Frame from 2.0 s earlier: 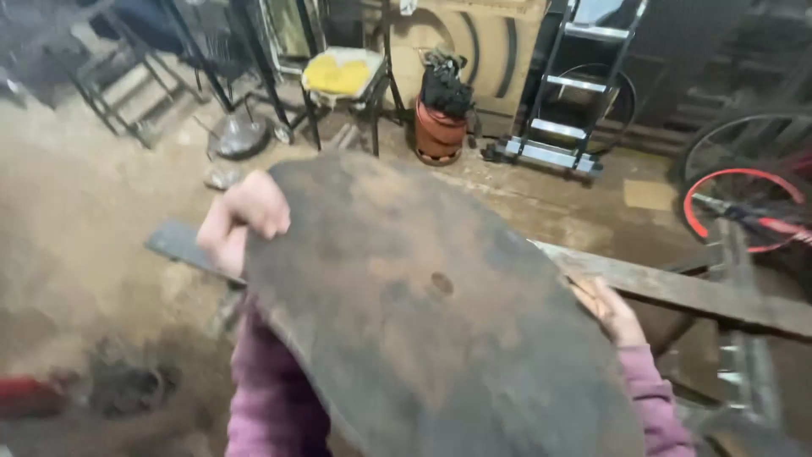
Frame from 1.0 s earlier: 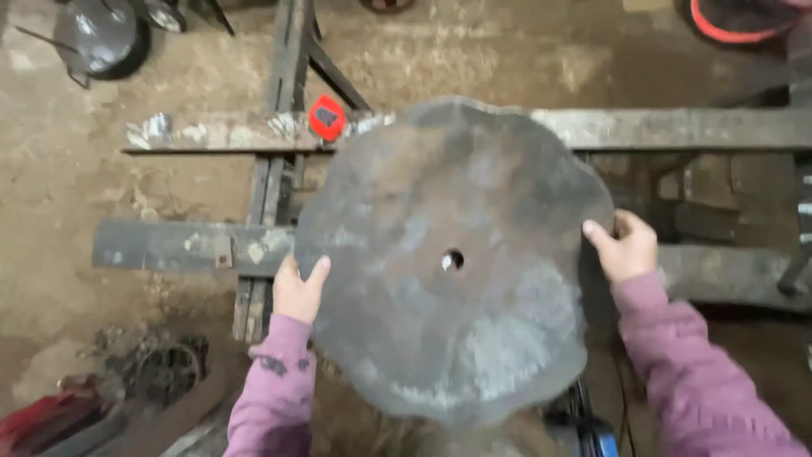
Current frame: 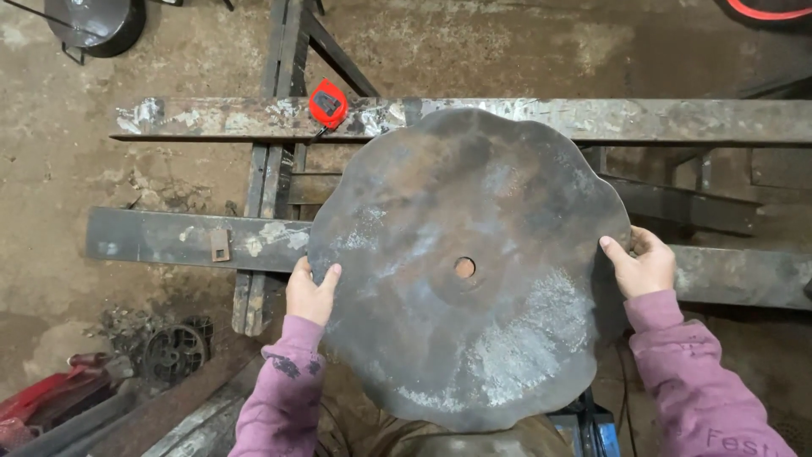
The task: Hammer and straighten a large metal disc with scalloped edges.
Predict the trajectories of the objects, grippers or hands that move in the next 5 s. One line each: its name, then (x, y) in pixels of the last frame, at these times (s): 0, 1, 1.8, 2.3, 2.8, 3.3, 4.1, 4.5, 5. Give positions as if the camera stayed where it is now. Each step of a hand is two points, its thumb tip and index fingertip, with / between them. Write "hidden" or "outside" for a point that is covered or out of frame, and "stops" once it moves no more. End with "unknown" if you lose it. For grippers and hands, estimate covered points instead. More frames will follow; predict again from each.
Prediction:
large scalloped metal disc: (466, 267) (464, 268) (459, 266) (457, 269) (458, 270) (468, 263) (583, 263) stops
left hand: (337, 268)/(327, 258) (339, 266)/(324, 259) (348, 275)/(316, 272) (345, 275)/(312, 273) (346, 277)/(312, 276) (356, 275)/(320, 274) (473, 265)/(430, 252) (478, 267)/(436, 250) (479, 264)/(436, 256)
right hand: (604, 241)/(617, 228) (598, 237)/(616, 224) (570, 243)/(620, 223) (566, 240)/(612, 218) (568, 237)/(616, 215) (582, 233)/(629, 213) (714, 253)/(769, 240) outside outside

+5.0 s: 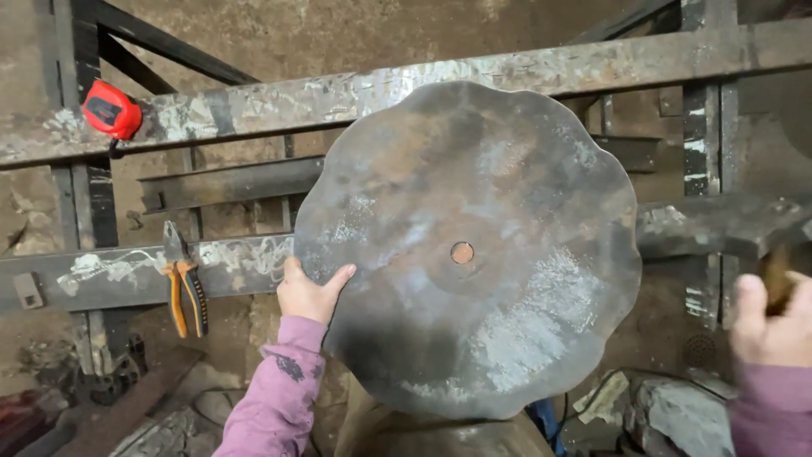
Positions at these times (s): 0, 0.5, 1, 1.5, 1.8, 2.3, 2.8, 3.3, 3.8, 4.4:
wooden-handled hammer: (775, 269) (527, 287) (515, 292) (531, 296) (516, 280) (524, 284) (525, 292) (527, 288) (521, 272) (509, 272)
right hand: (739, 282)/(759, 284) (532, 322)/(544, 297) (527, 316)/(533, 291) (528, 314)/(542, 299) (528, 310)/(545, 300) (525, 309)/(541, 300) (520, 305)/(536, 295) (528, 303)/(545, 291) (529, 297)/(547, 285) (514, 291)/(529, 279)

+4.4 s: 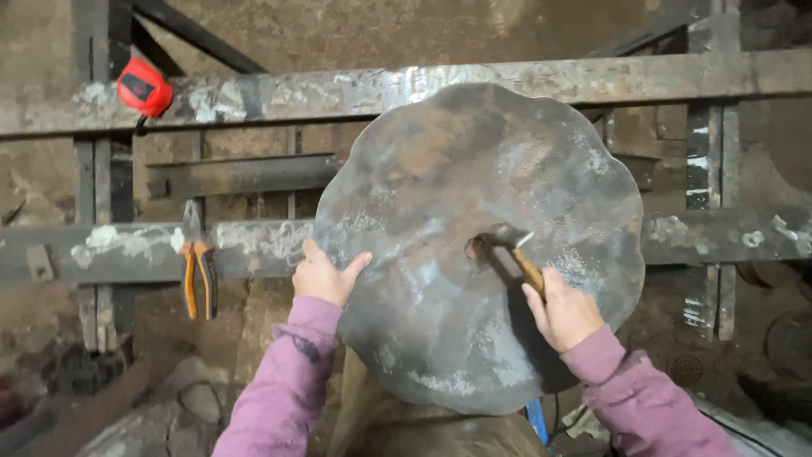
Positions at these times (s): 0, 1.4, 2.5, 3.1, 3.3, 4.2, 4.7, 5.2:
wooden-handled hammer: (525, 264) (537, 279) (536, 270) (528, 270) (519, 263) (521, 258) (512, 253) (516, 260)
left hand: (368, 252)/(314, 244) (475, 279)/(439, 203) (367, 256)/(304, 224) (369, 264)/(311, 240) stops
right hand: (527, 284)/(542, 273) (541, 304)/(557, 290) (543, 300)/(563, 296) (531, 295)/(549, 287) (529, 288)/(547, 282) (524, 288)/(541, 278) (519, 277)/(537, 271) (525, 289)/(542, 279)

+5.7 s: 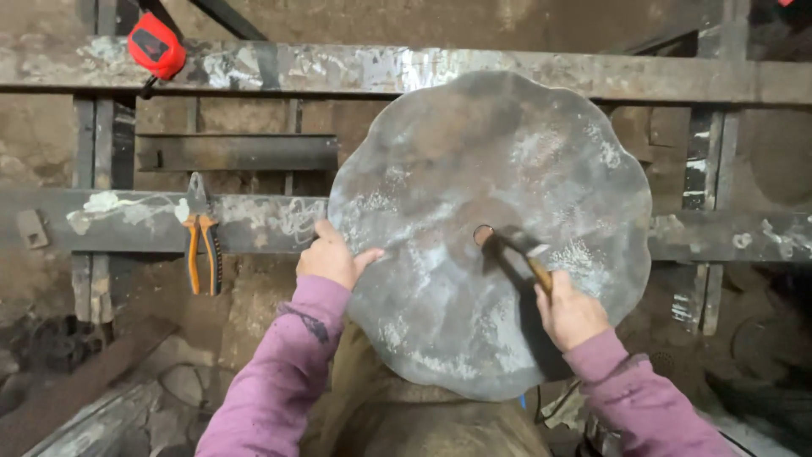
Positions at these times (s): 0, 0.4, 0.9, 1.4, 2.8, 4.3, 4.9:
wooden-handled hammer: (537, 267) (540, 270) (538, 263) (539, 266) (540, 261) (537, 266) (561, 273)
left hand: (383, 256)/(323, 233) (384, 260)/(323, 238) (383, 263)/(323, 243) (383, 263)/(324, 243) (383, 264)/(326, 245) (385, 288)/(343, 274) (384, 287)/(343, 271)
right hand: (541, 293)/(557, 286) (540, 296)/(556, 286) (539, 295)/(557, 290) (542, 295)/(560, 289) (536, 291)/(553, 283) (533, 289)/(551, 280) (558, 300)/(577, 289)

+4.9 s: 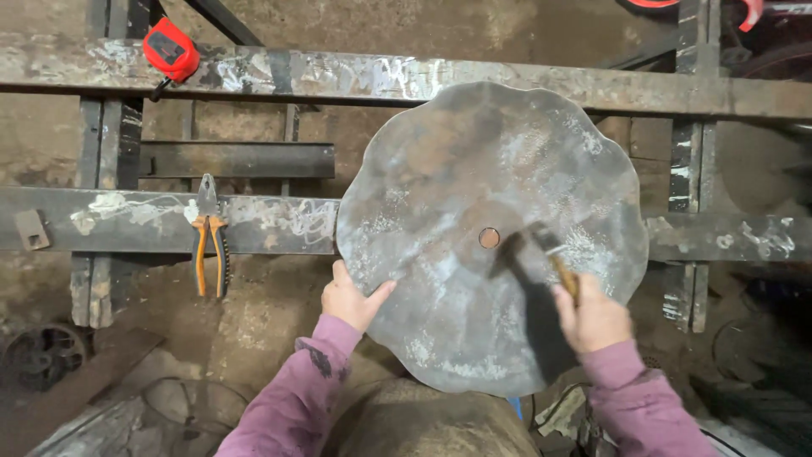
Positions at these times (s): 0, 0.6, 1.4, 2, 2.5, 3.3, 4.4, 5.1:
wooden-handled hammer: (560, 264) (688, 250) (685, 259) (677, 302) (534, 269) (568, 267) (540, 256) (543, 260)
left hand: (390, 283)/(348, 268) (387, 296)/(370, 284) (400, 331)/(392, 320) (386, 314)/(385, 323) (375, 293)/(376, 297) (391, 297)/(376, 289) (389, 288)/(370, 278) (389, 288)/(370, 279)
right hand: (558, 289)/(574, 278) (672, 273)/(698, 286) (667, 276)/(687, 285) (665, 322)/(660, 328) (534, 286)/(529, 292) (559, 285)/(556, 294) (540, 280)/(556, 277) (543, 283)/(561, 281)

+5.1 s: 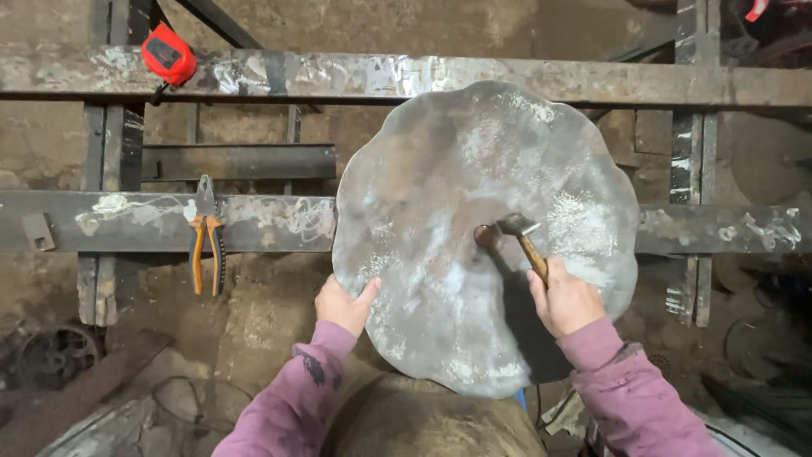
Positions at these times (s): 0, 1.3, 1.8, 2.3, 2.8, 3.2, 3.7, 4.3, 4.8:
large scalloped metal disc: (485, 236) (480, 228) (481, 230) (485, 231) (480, 229) (481, 228) (486, 226) (484, 218) (488, 215)
wooden-handled hammer: (532, 251) (522, 246) (563, 256) (643, 302) (638, 287) (632, 290) (637, 285) (618, 287) (627, 287)
left hand: (377, 282)/(358, 274) (376, 280)/(357, 271) (377, 289)/(359, 279) (384, 298)/(363, 286) (386, 308)/(368, 297) (352, 233)/(316, 223) (424, 133)/(375, 106) (434, 120)/(385, 99) (430, 120)/(381, 93)
right hand: (531, 275)/(550, 272) (530, 267)/(547, 262) (552, 284)/(570, 279) (602, 307)/(621, 316) (598, 293)/(619, 295) (594, 295)/(614, 303) (602, 283)/(624, 294) (591, 283)/(611, 291) (597, 280)/(619, 284)

